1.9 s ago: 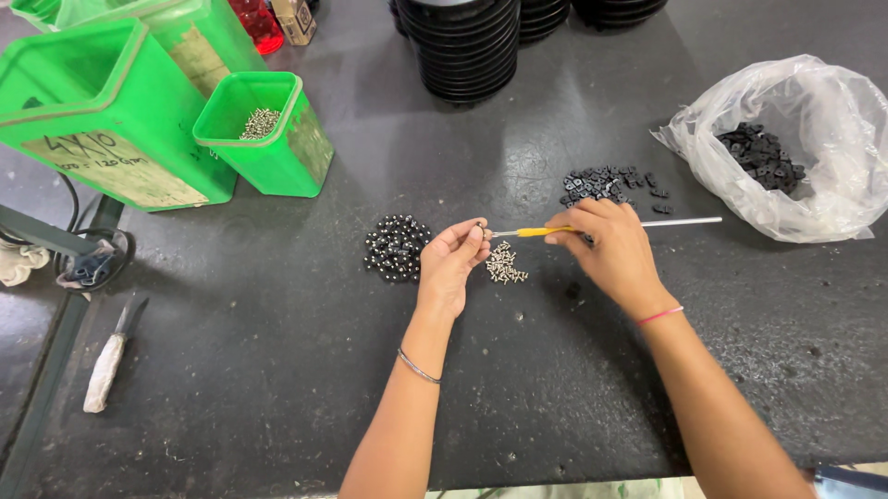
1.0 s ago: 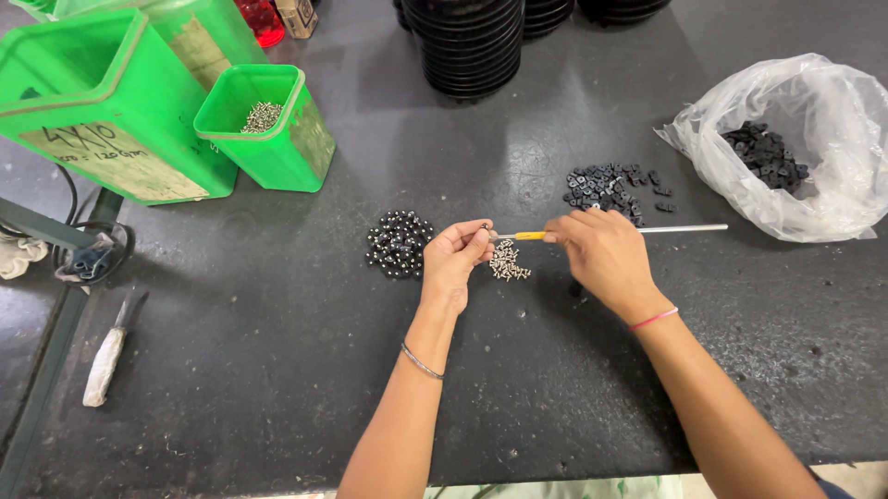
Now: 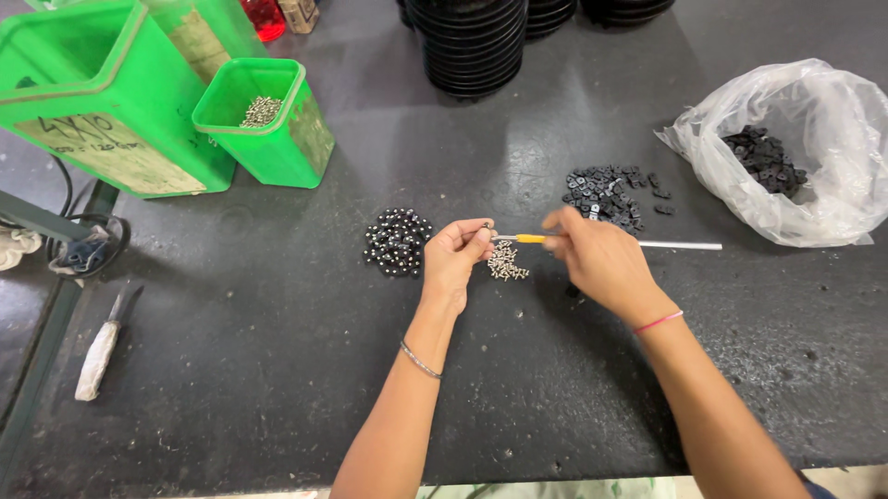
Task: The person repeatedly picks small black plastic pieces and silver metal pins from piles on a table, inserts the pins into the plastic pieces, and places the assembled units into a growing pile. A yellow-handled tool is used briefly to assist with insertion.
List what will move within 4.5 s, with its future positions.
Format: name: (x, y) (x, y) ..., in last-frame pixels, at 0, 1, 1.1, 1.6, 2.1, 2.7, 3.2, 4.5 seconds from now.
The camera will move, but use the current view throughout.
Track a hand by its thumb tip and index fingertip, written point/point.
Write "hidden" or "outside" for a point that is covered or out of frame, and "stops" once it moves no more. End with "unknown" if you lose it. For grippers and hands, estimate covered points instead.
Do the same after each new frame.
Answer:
yellow-handled screwdriver: (602, 243) (592, 236) (594, 234) (649, 215) (722, 227) (679, 202) (590, 230) (582, 247)
small black plastic piece: (490, 231) (487, 230) (489, 230) (447, 208) (416, 209) (423, 205) (474, 222) (477, 231)
left hand: (498, 210)/(502, 198) (494, 206)/(498, 195) (496, 205)/(499, 195) (450, 185)/(458, 171) (412, 187)/(426, 170) (425, 182)/(436, 165) (482, 197)/(491, 185) (489, 205)/(494, 192)
right hand: (549, 243)/(555, 228) (548, 247)/(558, 227) (559, 239)/(559, 229) (609, 197)/(611, 189) (683, 187)/(696, 182) (653, 177)/(658, 164) (545, 236)/(542, 222) (537, 251)/(545, 238)

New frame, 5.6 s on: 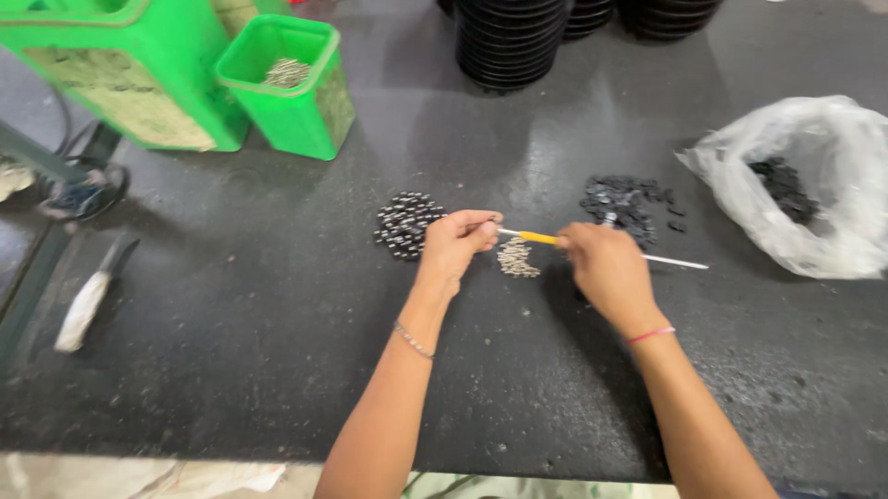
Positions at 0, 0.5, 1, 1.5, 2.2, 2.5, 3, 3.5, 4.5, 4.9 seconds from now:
yellow-handled screwdriver: (597, 247) (736, 235) (721, 250) stops
small black plastic piece: (495, 225) (406, 196) hidden hidden hidden hidden hidden hidden hidden hidden
small black plastic piece: hidden hidden hidden (617, 223) (520, 233) (526, 227) (537, 228) (548, 233) (525, 210) (518, 212)
left hand: (516, 200)/(520, 188) (409, 182)/(409, 167) (467, 195)/(463, 172) (531, 217)/(533, 200) (528, 205)/(530, 189) (538, 220)/(536, 192) (540, 224)/(536, 212) (548, 233)/(544, 225) (528, 199)/(528, 191) (530, 205)/(533, 184)
right hand: (560, 241)/(557, 239) (708, 202)/(712, 188) (613, 217)/(623, 208) (608, 217)/(615, 212) (544, 274)/(542, 263) (544, 256)/(544, 247) (561, 231)/(556, 223) (556, 235)/(558, 229) (552, 245)/(547, 231) (538, 253)/(535, 242)

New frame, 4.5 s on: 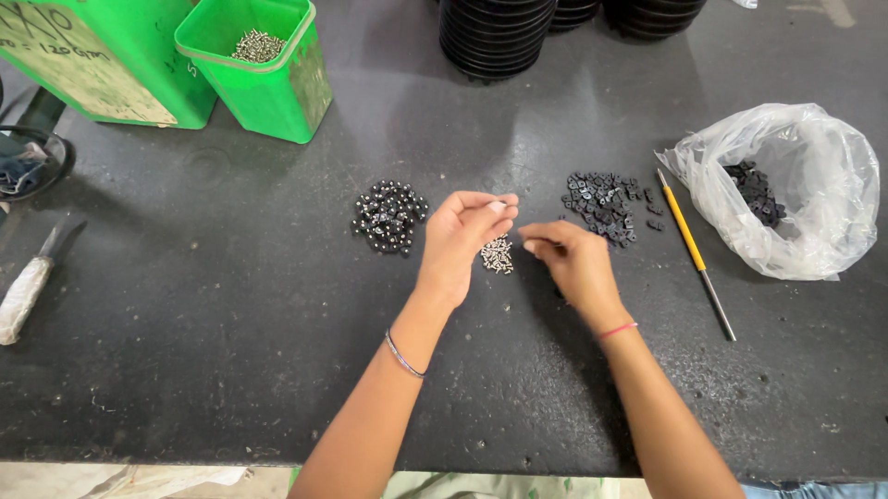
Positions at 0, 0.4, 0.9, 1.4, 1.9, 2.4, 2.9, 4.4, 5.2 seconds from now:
small black plastic piece: (505, 205) (497, 207) (520, 222) (526, 227) (530, 230) hidden hidden hidden hidden
small black plastic piece: hidden hidden hidden hidden hidden (561, 222) (531, 226) (516, 224) (523, 212)
left hand: (509, 194)/(508, 186) (510, 201)/(513, 178) (524, 220)/(521, 212) (530, 228)/(528, 219) (533, 228)/(530, 219) (424, 200)/(428, 183) (510, 230)/(509, 209) (515, 227)/(512, 217) (522, 211)/(520, 198)
right hand: (530, 242)/(525, 227) (515, 249)/(513, 238) (531, 228)/(537, 220) (536, 230)/(536, 222) (543, 231)/(538, 217) (570, 224)/(579, 217) (539, 234)/(543, 225) (523, 234)/(524, 225) (532, 230)/(528, 213)

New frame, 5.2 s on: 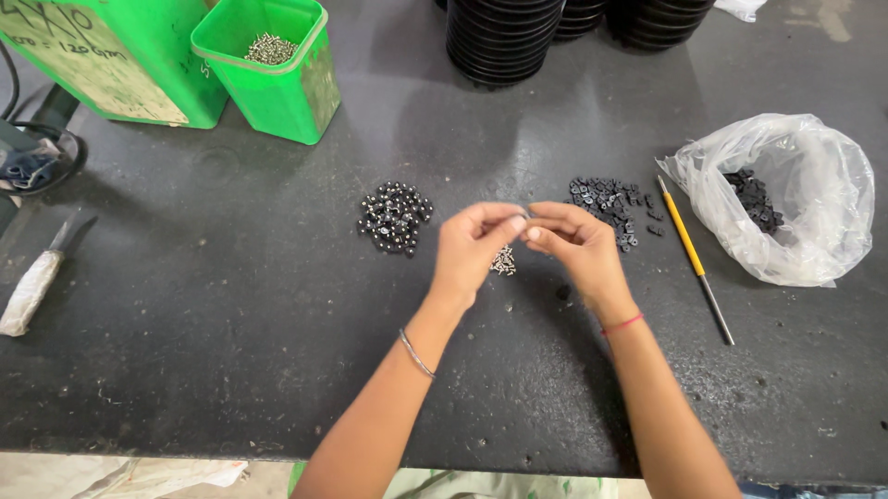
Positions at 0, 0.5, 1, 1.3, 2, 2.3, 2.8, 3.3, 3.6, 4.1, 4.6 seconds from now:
small black plastic piece: (526, 215) (481, 196) (515, 220) (518, 228) (524, 234) (525, 235) (418, 204) hidden hidden hidden hidden
small black plastic piece: hidden hidden hidden hidden hidden hidden hidden (580, 238) (525, 237) (496, 208) (516, 223)
left hand: (525, 213)/(523, 201) (489, 189)/(493, 174) (517, 219)/(514, 212) (521, 226)/(517, 222) (527, 231)/(523, 231) (526, 235)/(523, 234) (415, 200)/(413, 194) (500, 207)/(502, 190) (530, 236)/(524, 225) (502, 203)/(498, 193) (517, 218)/(513, 210)
right hand: (534, 233)/(531, 217) (509, 245)/(507, 234) (533, 227)/(536, 219) (529, 231)/(531, 225) (532, 238)/(530, 228) (534, 238)/(531, 229) (619, 204)/(618, 195) (582, 242)/(587, 230) (536, 243)/(535, 231) (511, 259)/(507, 247) (527, 225)/(525, 218)

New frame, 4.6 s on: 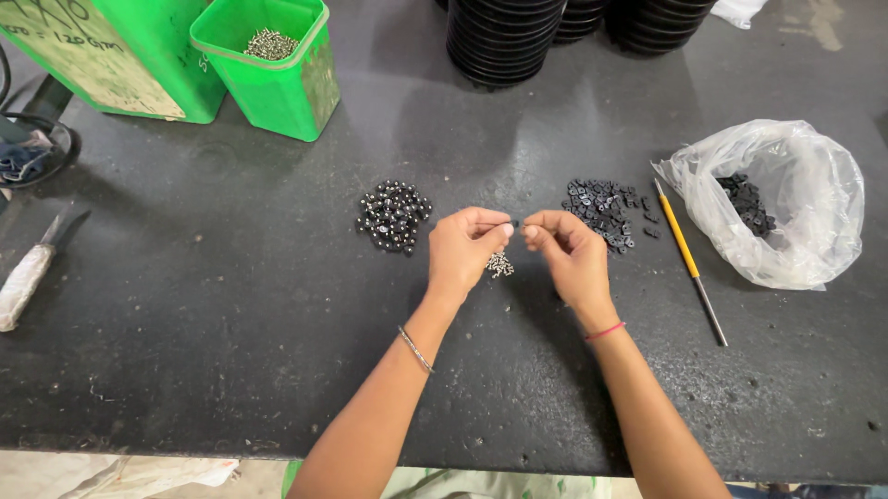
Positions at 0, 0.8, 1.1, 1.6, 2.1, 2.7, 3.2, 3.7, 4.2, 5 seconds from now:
small black plastic piece: (515, 223) (525, 231) (518, 214) (491, 197) (515, 221) (522, 232) (529, 232) (526, 240) (523, 238) hidden
left hand: (515, 219)/(512, 210) (524, 231)/(522, 222) (519, 211)/(520, 198) (498, 193)/(502, 172) (520, 216)/(516, 211) (518, 231)/(521, 223) (523, 229)/(522, 223) (522, 235)/(524, 231) (526, 229)/(525, 224) (480, 192)/(476, 172)
right hand: (525, 225)/(523, 219) (529, 231)/(524, 221) (523, 233)/(518, 218) (497, 247)/(497, 234) (528, 224)/(530, 216) (526, 236)/(526, 220) (531, 238)/(531, 223) (523, 230)/(529, 229) (515, 224)/(521, 221) (591, 194)/(588, 168)

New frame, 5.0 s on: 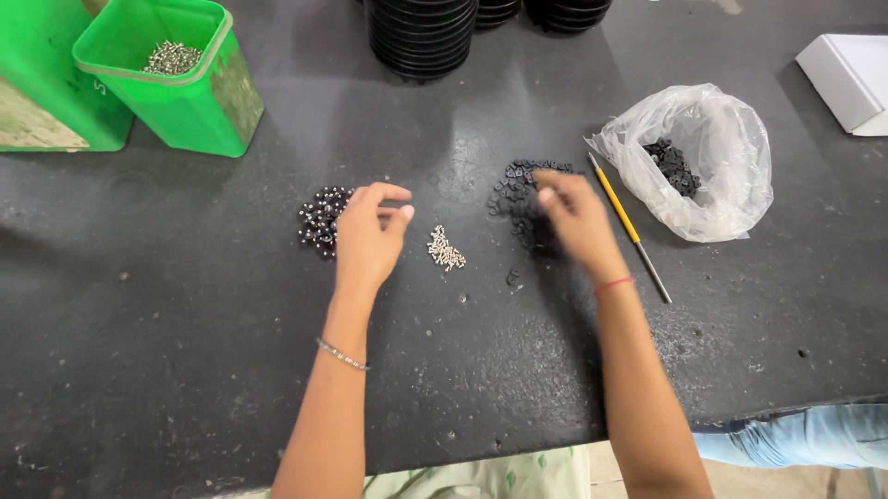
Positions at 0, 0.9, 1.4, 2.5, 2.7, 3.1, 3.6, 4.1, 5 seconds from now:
left hand: (421, 189)/(414, 169) outside (539, 389)/(514, 353) (521, 395)/(504, 359) (529, 395)/(512, 359) (466, 333)/(449, 304) (477, 358)/(461, 327) (513, 355)/(497, 319) (515, 446)/(521, 408)
right hand: (530, 177)/(525, 151) (782, 314)/(745, 290) (766, 307)/(747, 286) (713, 293)/(679, 289) (683, 286)/(649, 288) (663, 269)/(634, 281) (668, 263)/(642, 279) (609, 258)/(631, 261) (588, 265)/(607, 315)

